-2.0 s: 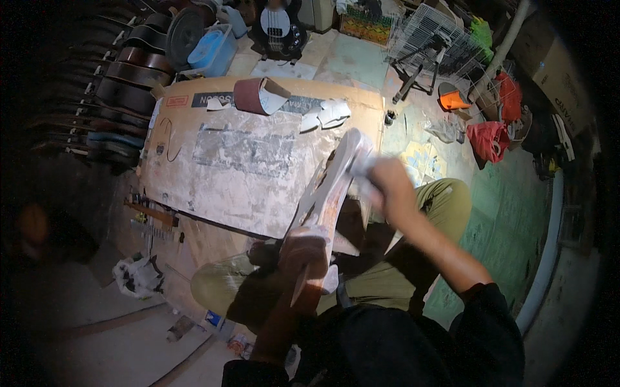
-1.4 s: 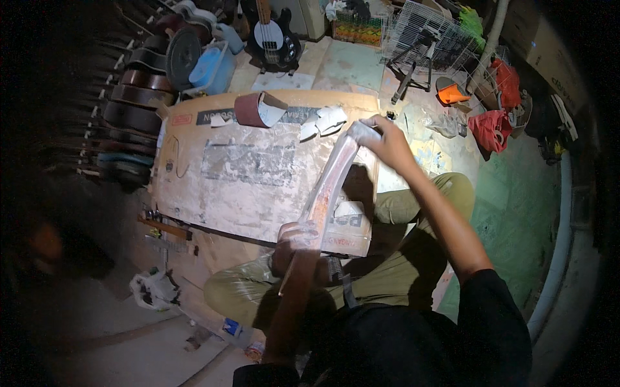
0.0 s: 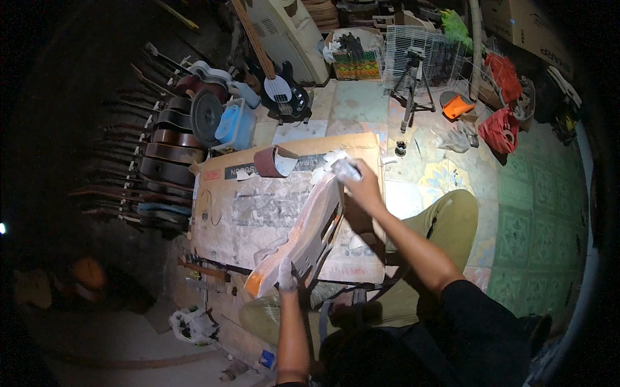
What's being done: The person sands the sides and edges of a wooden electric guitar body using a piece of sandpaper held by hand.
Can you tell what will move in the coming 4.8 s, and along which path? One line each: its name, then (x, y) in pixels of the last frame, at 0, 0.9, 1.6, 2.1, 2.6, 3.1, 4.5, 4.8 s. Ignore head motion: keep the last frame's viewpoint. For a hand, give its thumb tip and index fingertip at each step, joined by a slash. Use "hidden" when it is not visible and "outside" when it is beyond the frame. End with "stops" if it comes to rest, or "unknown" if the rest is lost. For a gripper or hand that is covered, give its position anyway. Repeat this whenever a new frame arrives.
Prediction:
wooden electric guitar body: (306, 232) (307, 232) (305, 237) (306, 241) (309, 243) (310, 240) (336, 238) (342, 231)
grey piece of sandpaper: (346, 170) (337, 180) (328, 178) (324, 201) (329, 196) (335, 184) (358, 184) (369, 165)
small dark sanding block: hidden hidden hidden (322, 203) (331, 195) (340, 187) hidden hidden
left hand: (283, 261)/(288, 245) (284, 265)/(294, 247) (286, 265)/(293, 252) (293, 266)/(300, 254) (300, 277)/(306, 267) (300, 295)/(306, 286) (320, 269)/(325, 264) (300, 267)/(306, 264)
right hand: (341, 180)/(347, 164) (330, 186)/(337, 173) (326, 188)/(329, 172) (329, 200)/(329, 181) (334, 204)/(332, 189) (328, 210)/(325, 195) (355, 204)/(353, 191) (356, 182)/(360, 172)

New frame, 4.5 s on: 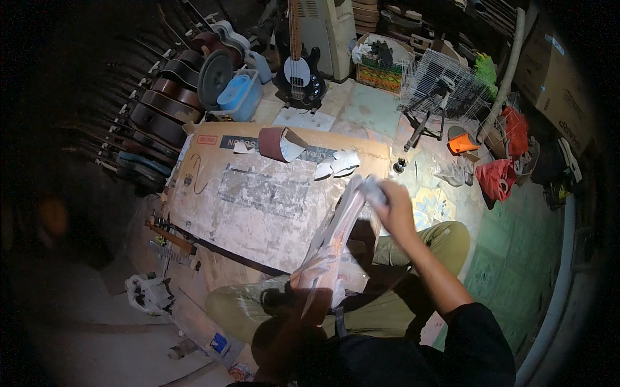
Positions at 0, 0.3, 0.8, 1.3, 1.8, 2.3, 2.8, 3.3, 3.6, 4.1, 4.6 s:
wooden electric guitar body: (335, 240) (339, 234) (294, 207) (292, 208) (289, 214) (286, 209) (267, 223) (267, 223) (273, 222) (304, 204) (315, 205)
grey piece of sandpaper: (373, 192) (380, 175) (378, 217) (370, 208) (373, 206) (374, 205) (351, 221) (341, 243) (324, 258) (349, 223) (370, 214)
small dark sanding block: hidden hidden hidden (365, 218) (369, 216) (371, 215) (353, 234) hidden hidden hidden (367, 224)
left hand: (312, 269)/(317, 264) (289, 261)/(295, 260) (243, 214)/(248, 209) (264, 200)/(220, 214) (216, 207)/(199, 209) (249, 200)/(224, 204) (202, 203)/(202, 204) (259, 201)/(234, 196) (276, 222)/(264, 200) (305, 216)/(294, 200) (303, 225)/(282, 208)
right hand: (365, 211)/(366, 197) (364, 188)/(368, 179) (372, 216)/(375, 213) (367, 208)/(367, 207) (373, 205)/(371, 202) (376, 205)/(374, 201) (353, 224)/(349, 215) (337, 247)/(336, 237) (325, 265)/(322, 252) (346, 228)/(348, 218) (367, 212)/(367, 210)

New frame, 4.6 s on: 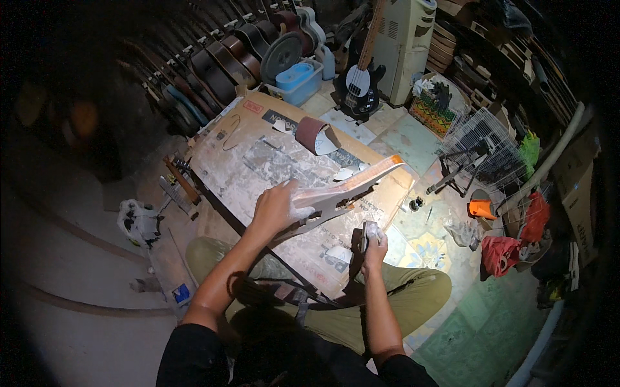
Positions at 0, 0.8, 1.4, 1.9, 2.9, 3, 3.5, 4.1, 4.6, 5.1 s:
wooden electric guitar body: (327, 198) (334, 202) (336, 198) (336, 199) (338, 207) (338, 207) (335, 210) (337, 209) (338, 207) (328, 195)
grey piece of sandpaper: (372, 232) (365, 195) (371, 190) (370, 197) (354, 221) (362, 214) (349, 218) (357, 206) (362, 204) (403, 212)
small dark sanding block: (365, 240) (364, 197) (369, 192) (369, 199) (354, 221) (362, 214) (350, 218) (359, 207) (363, 205) (404, 223)
left hand: (309, 211)/(298, 189) (322, 223)/(310, 207) (324, 222)/(313, 206) (326, 222)/(314, 208) (323, 226)/(313, 214) (321, 227)/(312, 215) (320, 231)/(309, 219) (320, 232)/(310, 217) (319, 228)/(306, 213) (303, 213)/(286, 197)
right hand: (370, 229)/(371, 228) (364, 203)/(371, 190) (363, 206)/(372, 192) (364, 210)/(373, 196) (353, 222)/(363, 207) (351, 221)/(361, 206) (341, 228)/(353, 215) (342, 218)/(356, 206) (355, 211)/(366, 200) (409, 207)/(403, 208)

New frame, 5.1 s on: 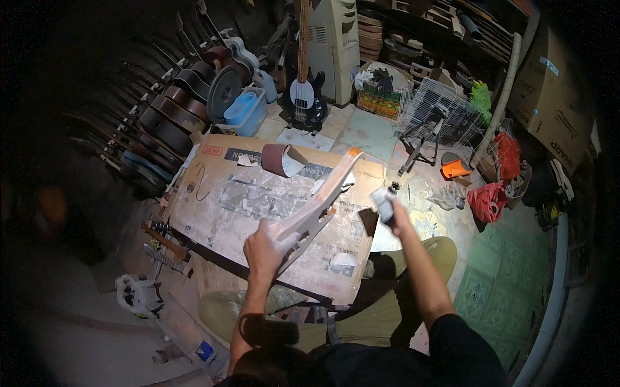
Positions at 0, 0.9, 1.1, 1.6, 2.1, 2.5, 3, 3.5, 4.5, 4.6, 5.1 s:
grey piece of sandpaper: (382, 201) (348, 221) (352, 214) (337, 209) (336, 210) (336, 211) (341, 200) (344, 191) (351, 187) (337, 201) (328, 208)
small dark sanding block: (387, 211) (349, 243) stops
left hand: (293, 238)/(272, 229) (292, 238)/(276, 225) (298, 242)/(283, 231) (306, 246)/(290, 235) (296, 247)/(291, 239) (302, 244)/(287, 234) (295, 240)/(278, 231) stops
right hand: (386, 194)/(381, 198) (345, 226)/(343, 226) (346, 223)/(345, 217) (342, 224)/(333, 210) (342, 228)/(330, 215) (350, 213)/(340, 204) (344, 205)/(336, 197) (340, 205)/(339, 192) (344, 203)/(339, 193) (340, 211)/(334, 202) (329, 221)/(326, 210)

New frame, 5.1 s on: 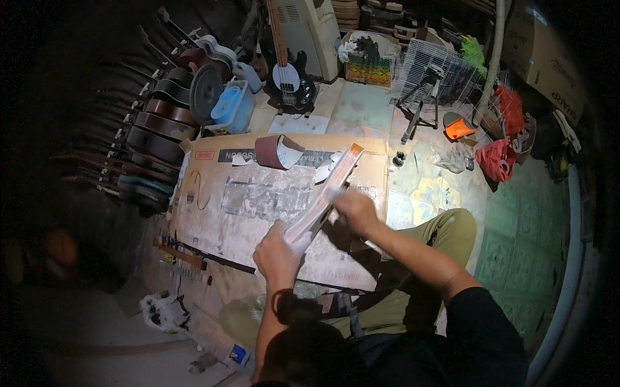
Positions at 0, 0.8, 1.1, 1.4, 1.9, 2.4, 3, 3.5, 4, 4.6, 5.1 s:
grey piece of sandpaper: (334, 194) (337, 194) (337, 192) (349, 174) (345, 181) (335, 191) (346, 165) (361, 151) (369, 165) (338, 204) (375, 166)
right hand: (338, 208)/(332, 198) (343, 200)/(335, 191) (346, 203)/(337, 197) (356, 187)/(347, 178) (352, 188)/(341, 178) (345, 202)/(335, 197) (350, 178)/(342, 166) (359, 171)/(354, 165) (371, 176)/(362, 148) (346, 210)/(326, 186) (375, 175)/(375, 155)

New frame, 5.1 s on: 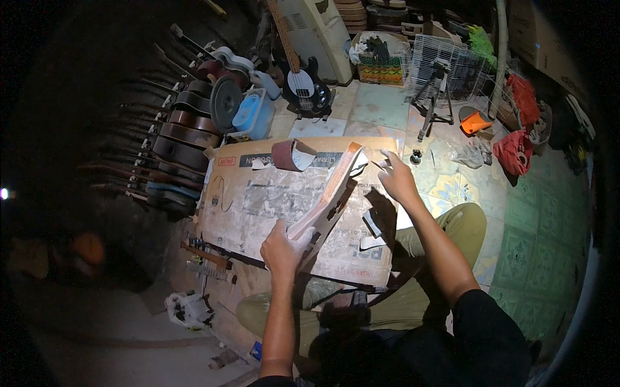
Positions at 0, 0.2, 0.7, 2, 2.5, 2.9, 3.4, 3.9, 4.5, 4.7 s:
grey piece of sandpaper: (382, 165) (378, 199) (330, 241) (329, 222) (330, 224) (332, 233) (343, 242) (348, 200) (351, 211) (352, 194)
small dark sanding block: (372, 223) (372, 223) (372, 223) (333, 209) (338, 243) (341, 243) (343, 246) (340, 204) (344, 212) (346, 198)
left hand: (309, 230)/(288, 230) (305, 229)/(287, 226) (316, 235)/(306, 218) (311, 227)/(304, 221) (312, 226)/(307, 218) (315, 226)/(308, 218) (324, 233)/(300, 220) (331, 239)/(320, 225) (321, 237)/(323, 226) (322, 237)/(325, 225)
right hand: (382, 174)/(382, 155) (381, 207)/(376, 196) (326, 241)/(320, 239) (330, 241)/(336, 195) (340, 233)/(329, 211) (341, 219)/(329, 209) (348, 231)/(334, 217) (348, 210)/(349, 195) (351, 217)/(350, 204) (355, 210)/(352, 195)

